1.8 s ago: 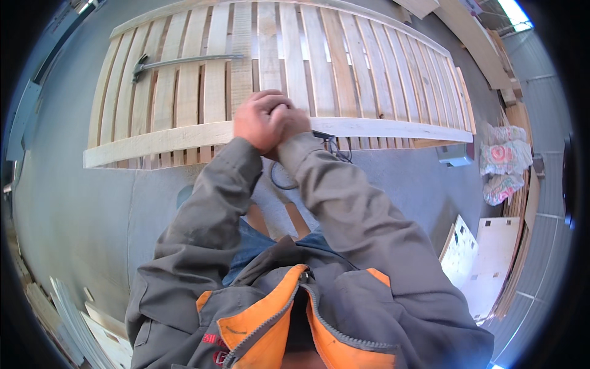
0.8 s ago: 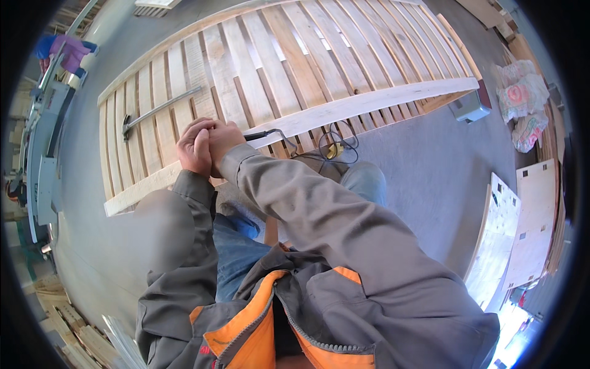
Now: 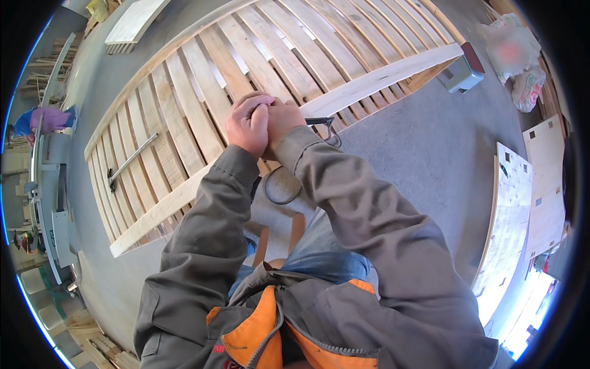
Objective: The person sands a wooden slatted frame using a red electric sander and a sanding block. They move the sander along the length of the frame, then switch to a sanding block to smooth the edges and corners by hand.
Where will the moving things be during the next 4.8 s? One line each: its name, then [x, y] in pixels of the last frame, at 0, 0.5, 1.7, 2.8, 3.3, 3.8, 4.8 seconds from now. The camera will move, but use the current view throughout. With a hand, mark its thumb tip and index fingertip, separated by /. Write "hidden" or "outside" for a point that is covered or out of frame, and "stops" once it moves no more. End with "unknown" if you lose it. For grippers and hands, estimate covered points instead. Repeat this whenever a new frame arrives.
red corded electric sander: [270, 132] [347, 96] [219, 159] [140, 227] [166, 203] [202, 175] [294, 115]
left hand: [259, 106]/[267, 100] [350, 73]/[351, 72] [189, 151]/[194, 144] [122, 221]/[125, 213] [146, 194]/[152, 186] [183, 161]/[190, 153] [290, 97]/[291, 92]
right hand: [260, 137]/[257, 121] [336, 98]/[338, 90] [222, 152]/[216, 141] [142, 230]/[134, 221] [164, 207]/[159, 199] [196, 179]/[193, 170] [285, 116]/[285, 108]

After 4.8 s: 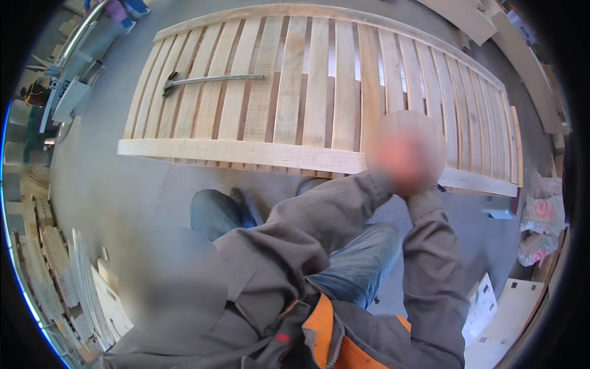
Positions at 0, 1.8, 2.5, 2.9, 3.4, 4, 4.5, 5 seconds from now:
red corded electric sander: [407, 166] [182, 153] [297, 158] [375, 168] [412, 175] [314, 160] [227, 151] [174, 152]
left hand: [427, 158]/[425, 152] [168, 140]/[178, 134] [295, 132]/[306, 129] [384, 148]/[390, 146] [432, 166]/[432, 163] [305, 141]/[311, 138] [209, 133]/[216, 127] [154, 136]/[164, 129]
right hand: [392, 157]/[397, 151] [179, 160]/[176, 147] [287, 154]/[287, 141] [359, 162]/[364, 147] [407, 172]/[413, 157] [310, 153]/[312, 140] [229, 153]/[228, 136] [170, 156]/[169, 147]

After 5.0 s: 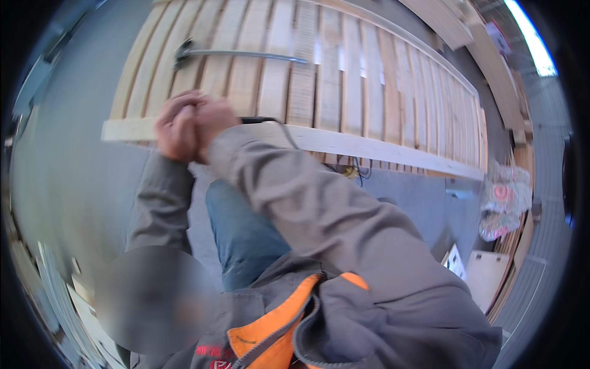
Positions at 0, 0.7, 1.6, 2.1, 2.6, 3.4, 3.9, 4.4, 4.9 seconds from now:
red corded electric sander: [203, 131] [278, 142] [418, 159] [443, 167] [408, 157] [265, 128] [169, 126] [239, 128] [343, 143]
left hand: [185, 108]/[197, 99] [274, 121]/[282, 115] [432, 145]/[434, 145] [460, 163]/[458, 163] [422, 141]/[424, 139] [259, 104]/[270, 100] [152, 105]/[165, 98] [228, 105]/[240, 99] [349, 120]/[354, 118]
right hand: [191, 136]/[188, 124] [264, 145]/[262, 132] [407, 156]/[409, 146] [434, 166]/[440, 156] [393, 153]/[394, 146] [250, 132]/[250, 119] [163, 133]/[161, 121] [225, 128]/[225, 119] [330, 137]/[330, 129]

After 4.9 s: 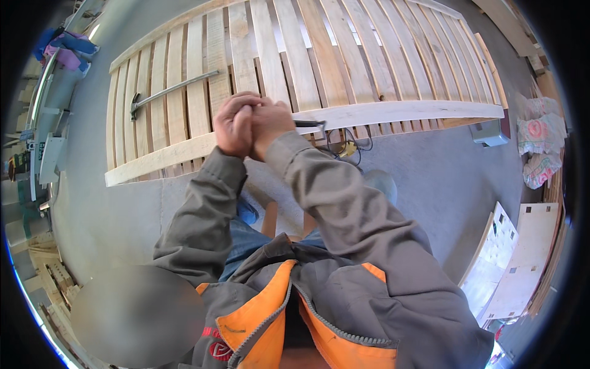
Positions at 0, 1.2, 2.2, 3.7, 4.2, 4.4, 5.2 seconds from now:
red corded electric sander: [258, 131] [357, 113] [167, 151] [279, 124] [355, 114] [340, 110] [227, 122]
left hand: [244, 108]/[255, 102] [369, 93]/[367, 90] [145, 142]/[151, 132] [267, 103]/[278, 99] [351, 88]/[356, 85] [337, 88]/[343, 84] [203, 107]/[211, 99]
right hand: [247, 130]/[247, 121] [356, 110]/[355, 96] [167, 156]/[161, 144] [263, 129]/[262, 115] [338, 116]/[340, 108] [325, 114]/[323, 100] [223, 130]/[217, 112]

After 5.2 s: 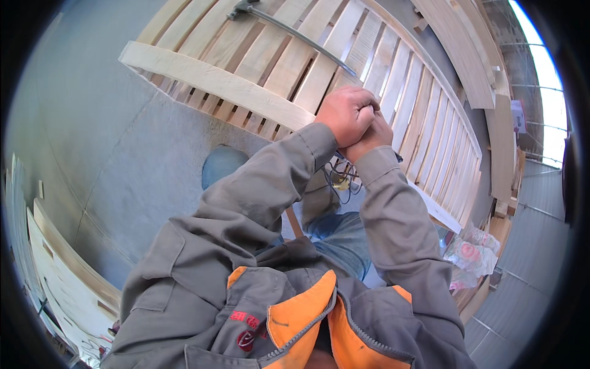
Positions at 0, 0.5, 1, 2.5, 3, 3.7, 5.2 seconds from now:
red corded electric sander: [360, 134] [295, 92] [236, 76] [415, 191] [399, 176] [350, 135] [242, 81]
left hand: [366, 110]/[373, 110] [297, 59]/[309, 58] [225, 39]/[242, 35] [434, 191]/[434, 189] [410, 159]/[415, 158] [351, 110]/[361, 106] [238, 45]/[251, 41]
right hand: [337, 129]/[343, 109] [274, 91]/[280, 69] [215, 72]/[225, 52] [401, 193]/[413, 177] [382, 166]/[387, 150] [329, 131]/[331, 110] [224, 88]/[233, 57]

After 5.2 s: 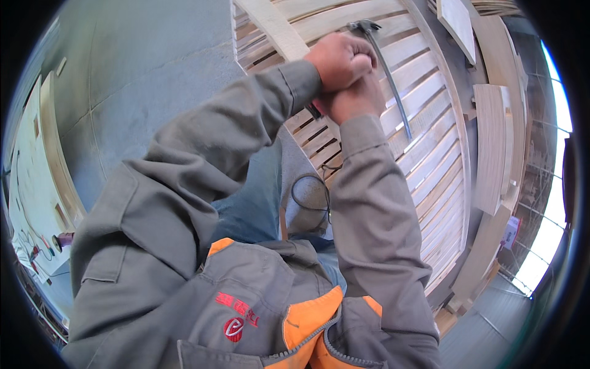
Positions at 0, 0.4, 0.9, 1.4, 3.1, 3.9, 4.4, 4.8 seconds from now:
red corded electric sander: [339, 90] [381, 178] [396, 229] [406, 253] [372, 118] [316, 60] [375, 162] [393, 205]
left hand: [360, 62]/[368, 65] [400, 164]/[404, 164] [415, 223]/[417, 222] [425, 261]/[423, 257] [395, 89]/[399, 90] [343, 26]/[348, 30] [399, 141]/[400, 144] [414, 193]/[414, 193]
right hand: [320, 84]/[341, 64] [362, 163]/[381, 147] [384, 217]/[402, 205] [397, 249]/[410, 239] [352, 112]/[364, 85] [299, 51]/[319, 37] [353, 149]/[372, 129] [387, 191]/[392, 185]

